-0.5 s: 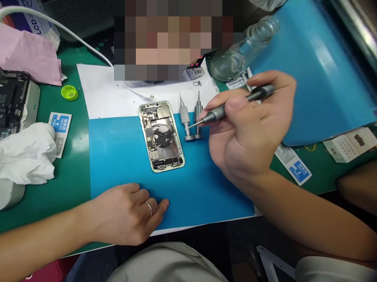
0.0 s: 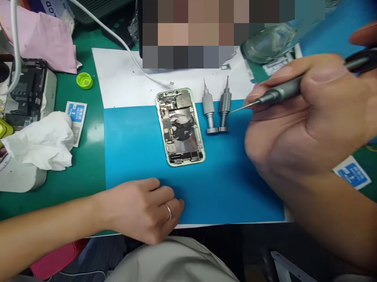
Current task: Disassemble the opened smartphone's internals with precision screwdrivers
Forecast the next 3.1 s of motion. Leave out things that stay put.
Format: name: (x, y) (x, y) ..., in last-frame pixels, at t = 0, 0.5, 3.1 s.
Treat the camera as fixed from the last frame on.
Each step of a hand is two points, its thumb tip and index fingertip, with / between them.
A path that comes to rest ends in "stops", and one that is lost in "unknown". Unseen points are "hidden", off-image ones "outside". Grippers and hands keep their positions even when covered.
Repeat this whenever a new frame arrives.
long grey precision screwdriver: (303, 85) (242, 139) hidden
left hand: (177, 212)/(179, 203) (176, 200)/(176, 179) (176, 205)/(187, 185)
right hand: (303, 84)/(308, 60) (215, 125)/(243, 101) unknown

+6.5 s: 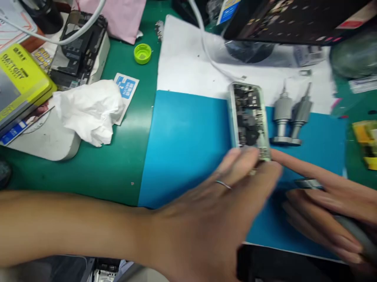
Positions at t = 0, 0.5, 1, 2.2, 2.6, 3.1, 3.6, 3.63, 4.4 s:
long grey precision screwdriver: (339, 219) hidden hidden (324, 233) (347, 243) outside outside outside hidden
opened smartphone with pale green frame: (249, 124) (265, 128) (273, 116) (246, 127) (242, 129) (219, 123) (158, 166) (159, 164) (195, 146)

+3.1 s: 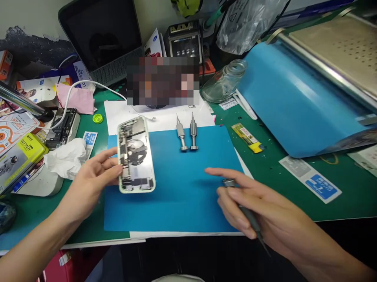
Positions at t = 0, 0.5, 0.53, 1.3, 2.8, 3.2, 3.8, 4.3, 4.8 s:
long grey precision screwdriver: (247, 215) (225, 170) (224, 167) hidden hidden hidden (258, 253) (266, 257) (272, 268)
opened smartphone with pale green frame: (135, 155) (118, 186) (119, 185) (138, 168) (142, 162) stops
short silver screwdriver: (181, 132) (181, 132) (181, 132) (181, 132) (242, 211) (241, 228) (201, 240) (185, 173) (183, 113)
short dark grey screwdriver: (193, 131) (193, 131) (193, 131) (193, 131) (216, 212) (220, 224) (192, 244) (177, 182) (182, 117)
left hand: (132, 167)/(127, 149) (107, 195)/(102, 177) (108, 194)/(102, 176) (127, 175)/(120, 162) (257, 247)/(257, 206) (261, 266)/(259, 221) (201, 245)/(206, 253) (205, 192)/(180, 157) (188, 126)/(176, 121)

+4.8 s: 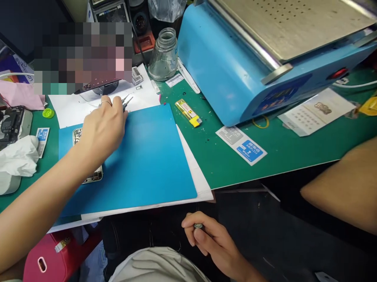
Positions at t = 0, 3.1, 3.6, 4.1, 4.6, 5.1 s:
long grey precision screwdriver: (199, 228) hidden hidden (92, 160) (100, 151) (123, 132)
short silver screwdriver: (122, 103) (118, 120) stops
short dark grey screwdriver: (125, 106) (137, 129) stops
left hand: (125, 115)/(118, 112) (81, 211)/(84, 197) (80, 211)/(85, 197) (81, 229)/(86, 220) (124, 233)/(119, 206) (150, 223)/(144, 192)

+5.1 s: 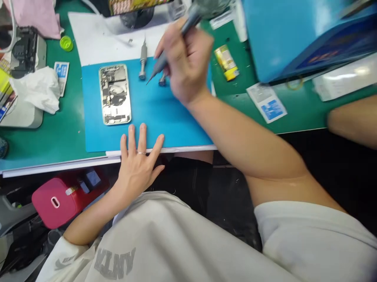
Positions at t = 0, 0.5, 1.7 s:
long grey precision screwdriver: (174, 45) (133, 62) (130, 69)
left hand: (161, 165)/(162, 137) (157, 156)/(163, 131) (110, 120)/(96, 75)
right hand: (169, 36)/(154, 61) (130, 70)/(134, 84) (122, 74)/(138, 91)

